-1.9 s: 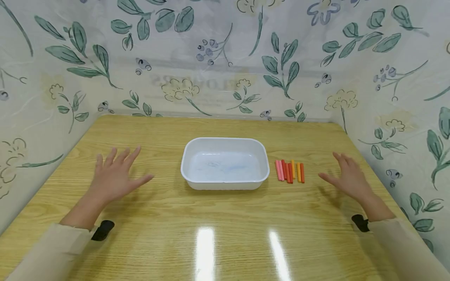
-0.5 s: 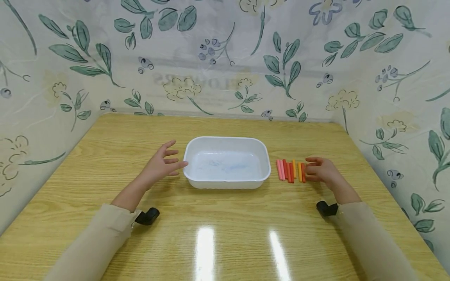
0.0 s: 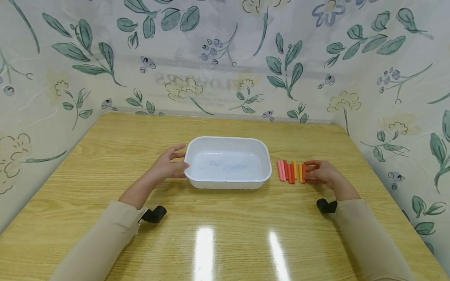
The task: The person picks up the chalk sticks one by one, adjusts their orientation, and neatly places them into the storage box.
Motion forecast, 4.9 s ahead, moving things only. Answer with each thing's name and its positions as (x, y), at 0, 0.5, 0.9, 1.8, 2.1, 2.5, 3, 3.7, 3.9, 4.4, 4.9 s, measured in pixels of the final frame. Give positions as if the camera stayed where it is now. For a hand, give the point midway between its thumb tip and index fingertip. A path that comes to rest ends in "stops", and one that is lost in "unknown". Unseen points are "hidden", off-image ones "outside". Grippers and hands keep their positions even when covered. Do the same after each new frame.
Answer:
orange chalk stick: (304, 173) (306, 172) (302, 165) (286, 150) (278, 146) (266, 141) (254, 138) (232, 136) (225, 136) (208, 141) (199, 150)
right hand: (291, 169) (292, 166) (290, 160) (274, 144) (267, 140) (256, 136) (243, 133) (220, 133) (213, 134) (198, 139) (188, 148)

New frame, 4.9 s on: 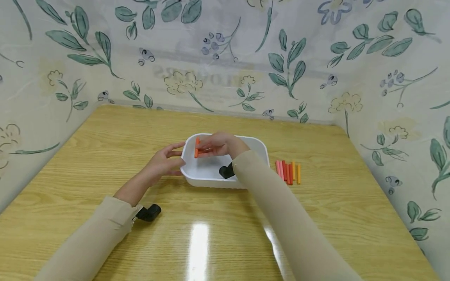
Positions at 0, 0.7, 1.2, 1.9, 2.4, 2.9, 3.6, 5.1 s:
orange chalk stick: (197, 148) (194, 159) (206, 161) stops
right hand: (186, 145) (185, 155) (187, 148) (200, 139) (221, 141) (241, 144) (268, 150) (286, 166)

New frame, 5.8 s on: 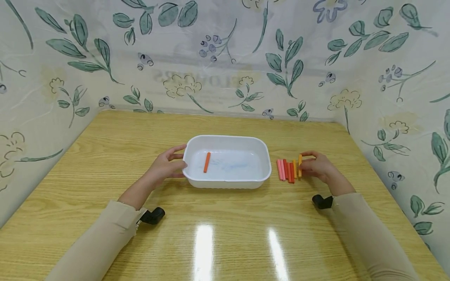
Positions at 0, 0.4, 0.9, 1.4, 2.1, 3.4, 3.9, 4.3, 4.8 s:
yellow chalk stick: (300, 166) (294, 156) (280, 149) (272, 144) (255, 138) (218, 144) (214, 152) (213, 159) (210, 161)
right hand: (287, 159) (282, 150) (270, 144) (261, 140) (243, 135) (206, 145) (203, 153) (202, 159) (201, 160)

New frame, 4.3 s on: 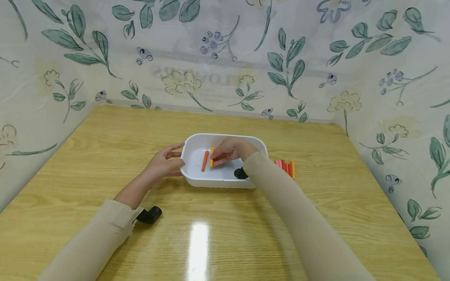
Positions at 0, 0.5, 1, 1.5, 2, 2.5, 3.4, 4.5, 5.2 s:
right hand: (200, 157) (200, 159) (201, 150) (208, 143) (222, 142) (236, 140) (265, 151) (283, 162) (281, 164)

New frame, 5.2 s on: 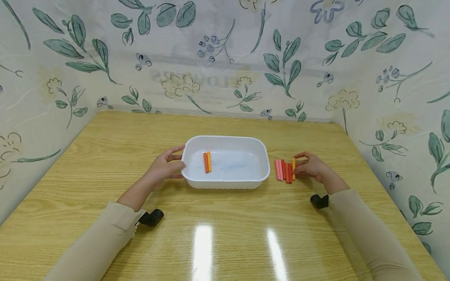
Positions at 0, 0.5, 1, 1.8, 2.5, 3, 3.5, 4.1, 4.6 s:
yellow chalk stick: (294, 169) (293, 160) (285, 151) (268, 140) (250, 137) (235, 135) (220, 143) (215, 153) (215, 158)
right hand: (280, 163) (281, 154) (275, 145) (258, 136) (238, 134) (223, 132) (208, 142) (203, 152) (202, 157)

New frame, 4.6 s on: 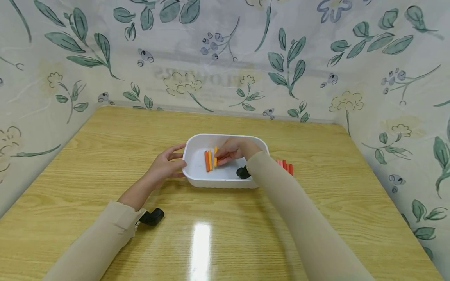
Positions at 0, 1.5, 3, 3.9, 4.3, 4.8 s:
right hand: (204, 156) (231, 142) (274, 158) (279, 169) (278, 168) (281, 157)

